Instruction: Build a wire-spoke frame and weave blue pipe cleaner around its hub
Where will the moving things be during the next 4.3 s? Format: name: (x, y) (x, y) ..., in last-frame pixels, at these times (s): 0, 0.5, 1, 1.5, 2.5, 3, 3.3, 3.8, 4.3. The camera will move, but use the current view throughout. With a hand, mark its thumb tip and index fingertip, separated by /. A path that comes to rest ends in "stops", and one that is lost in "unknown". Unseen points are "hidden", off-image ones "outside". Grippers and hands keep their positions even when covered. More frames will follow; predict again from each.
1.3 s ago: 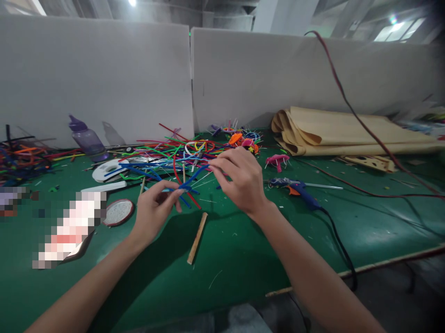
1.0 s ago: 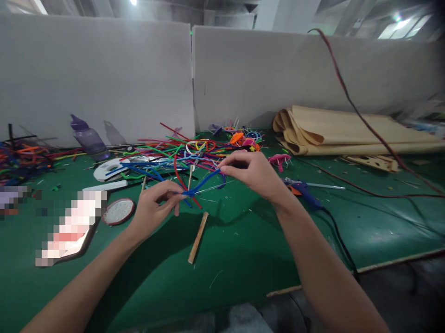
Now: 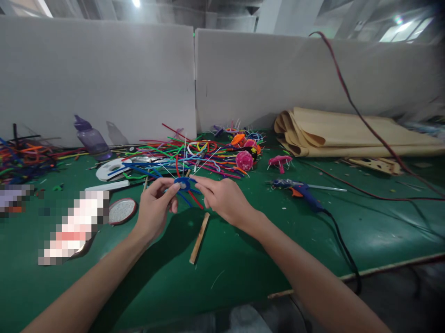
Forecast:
left hand: (180, 185)/(177, 183) (183, 185)/(183, 185) (183, 187)/(180, 186) (184, 188)/(185, 187) (187, 191)/(189, 183) (188, 191)/(190, 184) (187, 190)/(188, 184) (186, 189)/(187, 183) (190, 192)/(185, 184)
right hand: (197, 186)/(190, 178) (197, 186)/(189, 177) (197, 186)/(188, 181) (195, 186)/(188, 189) (198, 183)/(196, 188) (198, 184)/(197, 189) (198, 184)/(196, 189) (196, 189)/(201, 196) (196, 189)/(198, 195)

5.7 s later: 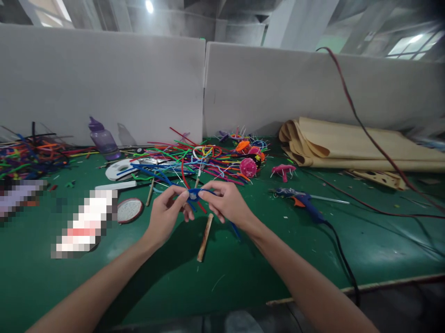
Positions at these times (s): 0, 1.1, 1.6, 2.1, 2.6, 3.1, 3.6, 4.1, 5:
wire-spoke frame with blue pipe cleaner hub: (193, 194) (184, 189) (186, 190) (188, 191) (190, 191) (200, 179) (196, 199) (195, 201) (183, 186)
left hand: (189, 194)/(191, 196) (180, 186)/(180, 188) (182, 188)/(179, 192) (183, 190)/(179, 193) (186, 191)/(184, 194) (183, 189)/(167, 169) (191, 199)/(198, 190) (189, 198)/(196, 200) (180, 185)/(182, 185)
right hand: (200, 193)/(200, 197) (200, 191)/(199, 195) (204, 191)/(199, 194) (199, 198)/(199, 204) (199, 199)/(199, 206) (210, 188)/(214, 195) (207, 205)/(208, 212) (210, 204)/(209, 212) (204, 192)/(197, 190)

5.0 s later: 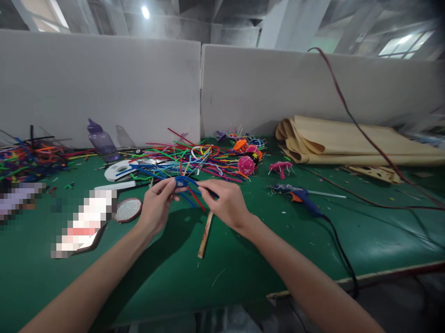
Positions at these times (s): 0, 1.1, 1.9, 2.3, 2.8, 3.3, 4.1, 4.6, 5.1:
wire-spoke frame with blue pipe cleaner hub: (181, 182) (184, 183) (190, 188) (186, 186) (183, 184) (184, 186) (187, 184) (195, 178) (194, 190)
left hand: (178, 181)/(180, 182) (182, 185)/(179, 183) (187, 188)/(189, 188) (182, 185)/(182, 184) (179, 182)/(179, 183) (181, 185)/(181, 187) (184, 188)/(181, 186) (185, 186)/(185, 182) (188, 190)/(192, 183)
right hand: (202, 188)/(195, 186) (198, 186)/(196, 188) (206, 185)/(203, 186) (207, 183)/(201, 183) (203, 187)/(196, 187) (203, 192)/(201, 193) (195, 191)/(199, 194) (200, 185)/(205, 187) (202, 197)/(206, 195)

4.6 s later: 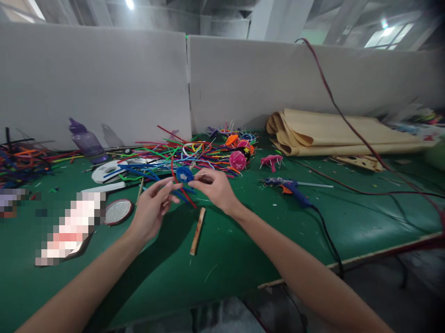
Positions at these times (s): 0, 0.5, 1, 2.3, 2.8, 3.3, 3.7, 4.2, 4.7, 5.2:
wire-spoke frame with blue pipe cleaner hub: (184, 176) (183, 188) (182, 188) (179, 186) (179, 186) (174, 184) (174, 184) (176, 184) (177, 185) (180, 184)
left hand: (174, 184)/(174, 180) (176, 188)/(181, 181) (178, 188)/(180, 187) (174, 184)/(176, 185) (176, 184)/(177, 187) (170, 182)/(170, 183) (171, 182)/(171, 184) (174, 184)/(174, 186) (174, 184)/(175, 186) (179, 186)/(178, 184)
right hand: (189, 183)/(194, 184) (191, 195)/(195, 192) (193, 181)/(195, 185) (192, 182)/(188, 188) (191, 182)/(190, 185) (189, 186)/(184, 186) (187, 187)/(184, 188) (188, 191)/(184, 190) (186, 192)/(184, 192) (189, 187)/(191, 183)

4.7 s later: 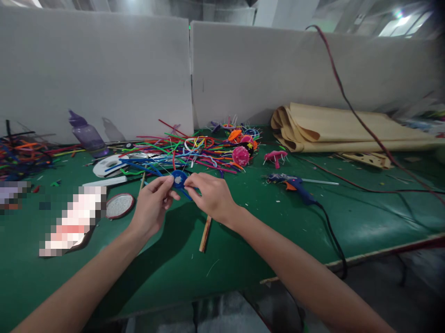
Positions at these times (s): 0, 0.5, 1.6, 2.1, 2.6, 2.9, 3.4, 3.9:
wire-spoke frame with blue pipe cleaner hub: (179, 179) (182, 178) (187, 180) (188, 180) (187, 181) (184, 182) (178, 180) (177, 178)
left hand: (176, 178)/(177, 181) (181, 181)/(180, 179) (185, 190)/(181, 177) (183, 183)/(183, 181) (182, 181)/(181, 181) (181, 182)/(179, 185) (177, 180)/(174, 180) (175, 179)/(172, 181)
right hand: (188, 187)/(186, 187) (192, 182)/(193, 178) (187, 181)/(191, 182) (189, 180)/(191, 181) (188, 183)/(191, 184) (194, 174)/(189, 180) (193, 175)/(191, 175) (195, 173)/(195, 173)

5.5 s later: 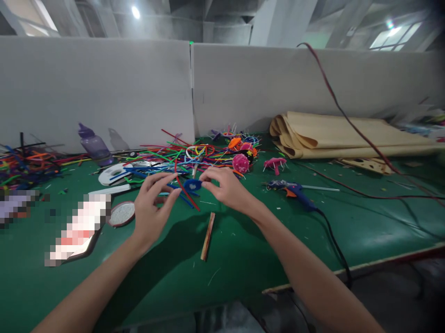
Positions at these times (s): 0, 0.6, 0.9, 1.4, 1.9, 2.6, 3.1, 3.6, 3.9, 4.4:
wire-spoke frame with blue pipe cleaner hub: (193, 186) (184, 190) (181, 188) (184, 187) (189, 191) (184, 191) (190, 201) (184, 210) (185, 203) (184, 190)
left hand: (181, 192)/(178, 176) (180, 190)/(182, 188) (177, 189)/(179, 189) (178, 191)/(180, 189) (186, 194)/(186, 196) (180, 192)/(180, 195) (183, 195)/(181, 200) (183, 201)/(187, 205) (184, 197)/(189, 204) (187, 200)/(189, 195)
right hand: (203, 182)/(200, 184) (194, 186)/(193, 193) (191, 184)/(190, 188) (192, 184)/(190, 181) (195, 183)/(192, 186) (191, 185)/(191, 189) (198, 199)/(197, 198) (189, 204)/(183, 203) (191, 194)/(187, 197) (192, 188)/(190, 188)

